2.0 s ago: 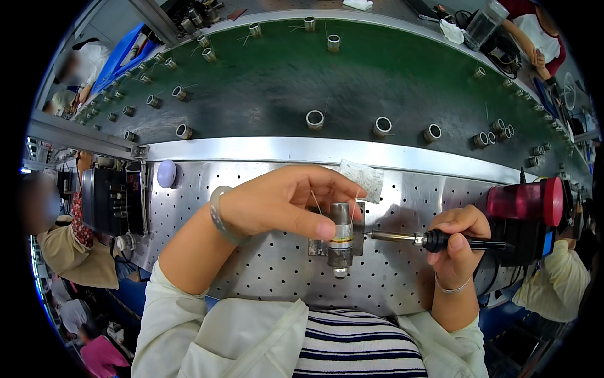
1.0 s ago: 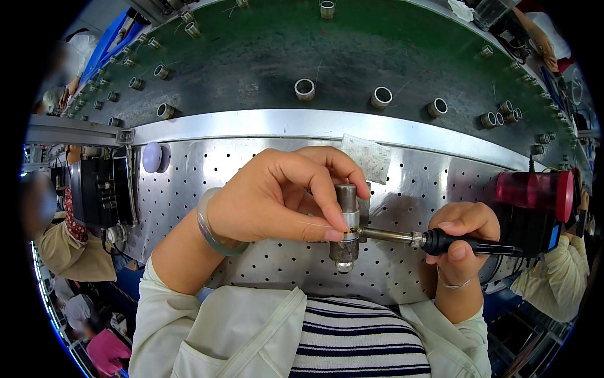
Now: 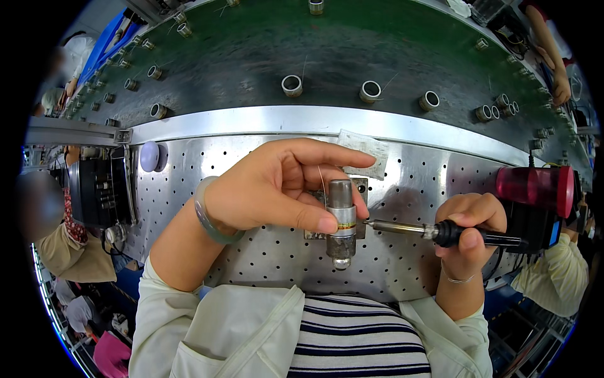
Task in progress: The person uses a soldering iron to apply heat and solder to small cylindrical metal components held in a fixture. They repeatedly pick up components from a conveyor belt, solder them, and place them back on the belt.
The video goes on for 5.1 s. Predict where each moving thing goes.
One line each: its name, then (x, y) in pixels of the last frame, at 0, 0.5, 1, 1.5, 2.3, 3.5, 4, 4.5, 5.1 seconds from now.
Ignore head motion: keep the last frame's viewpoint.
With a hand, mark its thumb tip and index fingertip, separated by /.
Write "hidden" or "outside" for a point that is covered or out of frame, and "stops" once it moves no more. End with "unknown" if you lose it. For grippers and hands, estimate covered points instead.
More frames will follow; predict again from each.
black-handled soldering iron: (447, 233) (437, 233) (438, 233) (437, 239) (440, 238) (474, 213) (460, 227) (444, 235) (446, 232)
small metal cylinder with wire leads: (343, 219) (345, 217) (348, 216) (348, 216) (352, 215) (173, 64) stops
small metal cylinder with wire leads: (370, 92) (370, 92) (370, 92) (370, 92) (370, 92) (349, 88) (356, 219) (362, 215) (360, 216)
left hand: (336, 231)/(366, 161) (338, 227)/(362, 159) (339, 229)/(363, 159) (338, 229)/(362, 159) (347, 225)/(368, 157) (351, 103)/(358, 79) (346, 228)/(374, 191) (347, 230)/(354, 212) (348, 229)/(375, 198)
right hand: (466, 237)/(461, 218) (452, 244)/(451, 219) (450, 243)/(452, 218) (444, 251)/(453, 225) (451, 247)/(458, 225) (494, 210)/(484, 204) (476, 225)/(472, 214) (457, 240)/(458, 220) (456, 241)/(458, 219)

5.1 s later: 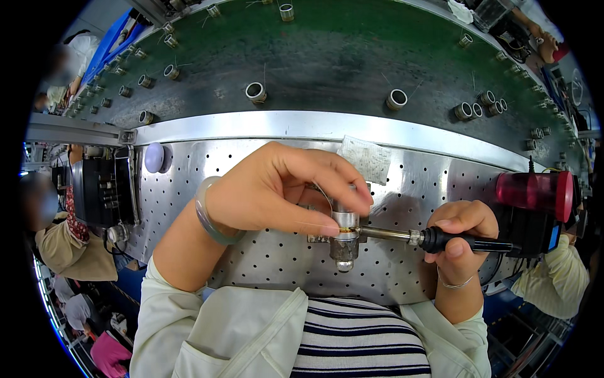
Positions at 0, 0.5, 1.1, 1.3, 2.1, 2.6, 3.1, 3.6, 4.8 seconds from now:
black-handled soldering iron: (434, 239) (435, 246) (450, 242) (450, 238) (441, 236) (441, 237) (444, 238) (442, 238) (466, 218)
small metal cylinder with wire leads: (345, 222) (349, 221) (351, 222) (351, 222) (354, 219) (358, 218) (359, 218) (360, 217) hidden
left hand: (335, 235)/(361, 205) (343, 224)/(377, 170) (341, 231)/(373, 164) (338, 224)/(370, 158) (345, 227)/(368, 164) (347, 227)/(370, 166) (353, 226)/(375, 163) (356, 227)/(375, 161) (238, 51)/(228, 25)
right hand: (444, 248)/(447, 226) (442, 256)/(450, 232) (463, 250)/(465, 228) (466, 245)/(465, 224) (452, 247)/(454, 222) (452, 245)/(454, 226) (454, 250)/(459, 223) (448, 248)/(456, 225) (485, 218)/(475, 208)

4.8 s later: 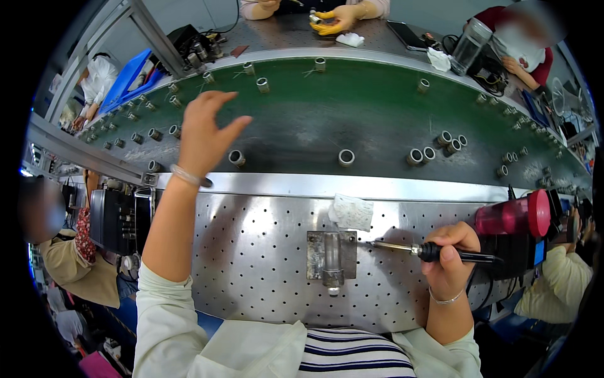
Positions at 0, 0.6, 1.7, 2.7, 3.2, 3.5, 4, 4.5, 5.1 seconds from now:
black-handled soldering iron: (430, 251) (453, 253) (425, 233) (408, 258) (408, 257) (407, 258) (408, 261) (416, 255) (414, 254)
small metal cylinder with wire leads: (414, 157) (414, 157) (335, 241) (340, 246) (341, 246) (338, 246) (341, 247) (344, 247) (348, 246)
left hand: (241, 119)/(233, 95) (396, 167)/(398, 130) (325, 252)/(350, 215) (330, 260)/(332, 246) (330, 262)/(332, 248) (330, 253)/(346, 231) (340, 254)/(362, 204) stops
right hand: (446, 249)/(440, 242) (455, 248)/(457, 247) (424, 226)/(426, 228) (418, 261)/(420, 248) (416, 263)/(420, 247) (415, 262)/(419, 248) (415, 265)/(420, 250) (427, 259)/(427, 243) (423, 259)/(425, 243)

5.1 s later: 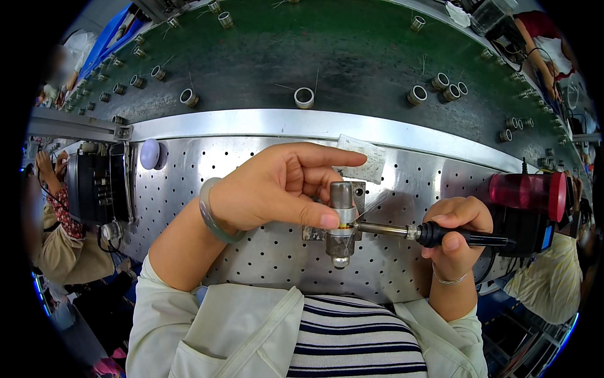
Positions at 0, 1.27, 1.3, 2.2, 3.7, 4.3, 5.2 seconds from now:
black-handled soldering iron: (430, 234) (433, 238) (434, 237) (436, 240) (441, 234) (460, 219) (466, 190)
small metal cylinder with wire leads: (344, 218) (351, 217) (352, 217) (356, 216) (365, 214) (366, 195) (168, 61)
left hand: (334, 228)/(359, 161) (339, 225)/(363, 161) (339, 225)/(363, 161) (346, 223)/(368, 160) (358, 222)/(373, 158) (355, 199)/(375, 141) (281, 136)/(278, 117)
right hand: (444, 242)/(444, 221) (445, 247)/(447, 226) (447, 246)/(448, 224) (443, 250)/(450, 228) (447, 245)/(454, 221) (480, 219)/(474, 208) (480, 184)/(473, 187)

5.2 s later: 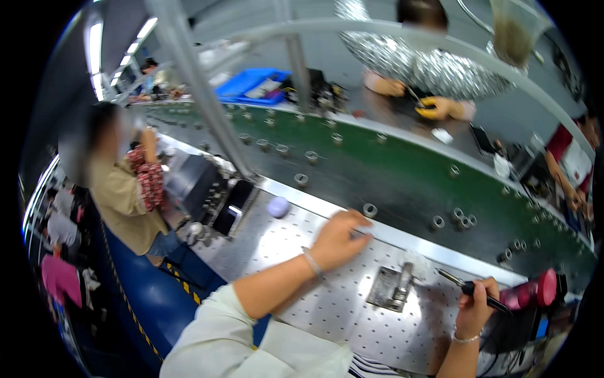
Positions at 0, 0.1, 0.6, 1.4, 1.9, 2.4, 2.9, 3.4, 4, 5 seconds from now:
black-handled soldering iron: (470, 288) (475, 284) (475, 272) (466, 279) (462, 280) (467, 282) (469, 285) (467, 291) (449, 306) (446, 310)
small metal cylinder with wire leads: (457, 215) (457, 215) (457, 215) (457, 215) (457, 215) (457, 215) (449, 209) (420, 251) (418, 269) (420, 266)
left hand: (366, 235)/(368, 223) (373, 241)/(374, 233) (371, 229)/(372, 228) (365, 224)/(366, 226) (418, 226)/(423, 206) (427, 233)/(429, 214) (441, 213)/(454, 201) (404, 258)/(411, 252) (400, 284)/(414, 268) (398, 293)/(402, 283)
right hand: (480, 283)/(476, 287) (483, 278)/(480, 285) (484, 265)/(480, 276) (474, 273)/(472, 283) (472, 276)/(468, 281) (477, 279)/(474, 282) (479, 283)/(476, 286) (478, 288)/(474, 289) (457, 306)/(460, 301) (449, 316)/(455, 303)

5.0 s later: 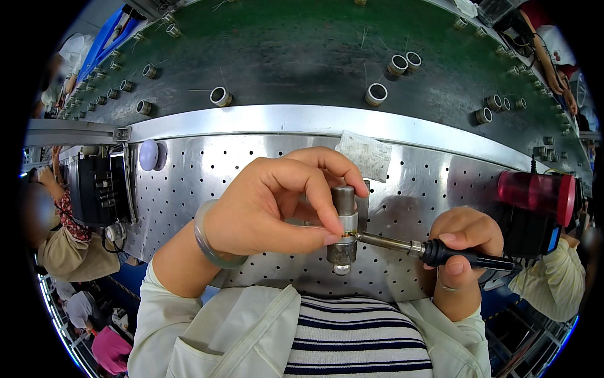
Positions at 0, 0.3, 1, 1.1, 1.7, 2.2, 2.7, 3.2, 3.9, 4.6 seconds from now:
black-handled soldering iron: (434, 252) (436, 247) (437, 246) (438, 246) (455, 242) (445, 238) (447, 244) (446, 249) (448, 247) (455, 246)
small metal cylinder with wire leads: (347, 225) (349, 225) (350, 225) (353, 224) (360, 228) (363, 226) (367, 226) (370, 226) (375, 225) (380, 223)
left hand: (334, 243)/(333, 229) (334, 243)/(333, 230) (338, 224)/(367, 179) (346, 221)/(375, 163) (345, 235)/(374, 154) (345, 232)/(366, 157) (348, 232)/(371, 156) (350, 233)/(371, 155) (358, 235)/(375, 154) (371, 232)/(380, 158)
right hand: (441, 264)/(449, 238) (443, 262)/(452, 232) (446, 256)/(453, 231) (446, 256)/(453, 230) (474, 248)/(469, 227) (461, 251)/(461, 224) (457, 257)/(463, 229) (446, 261)/(459, 236) (449, 264)/(461, 232) (461, 261)/(469, 232)

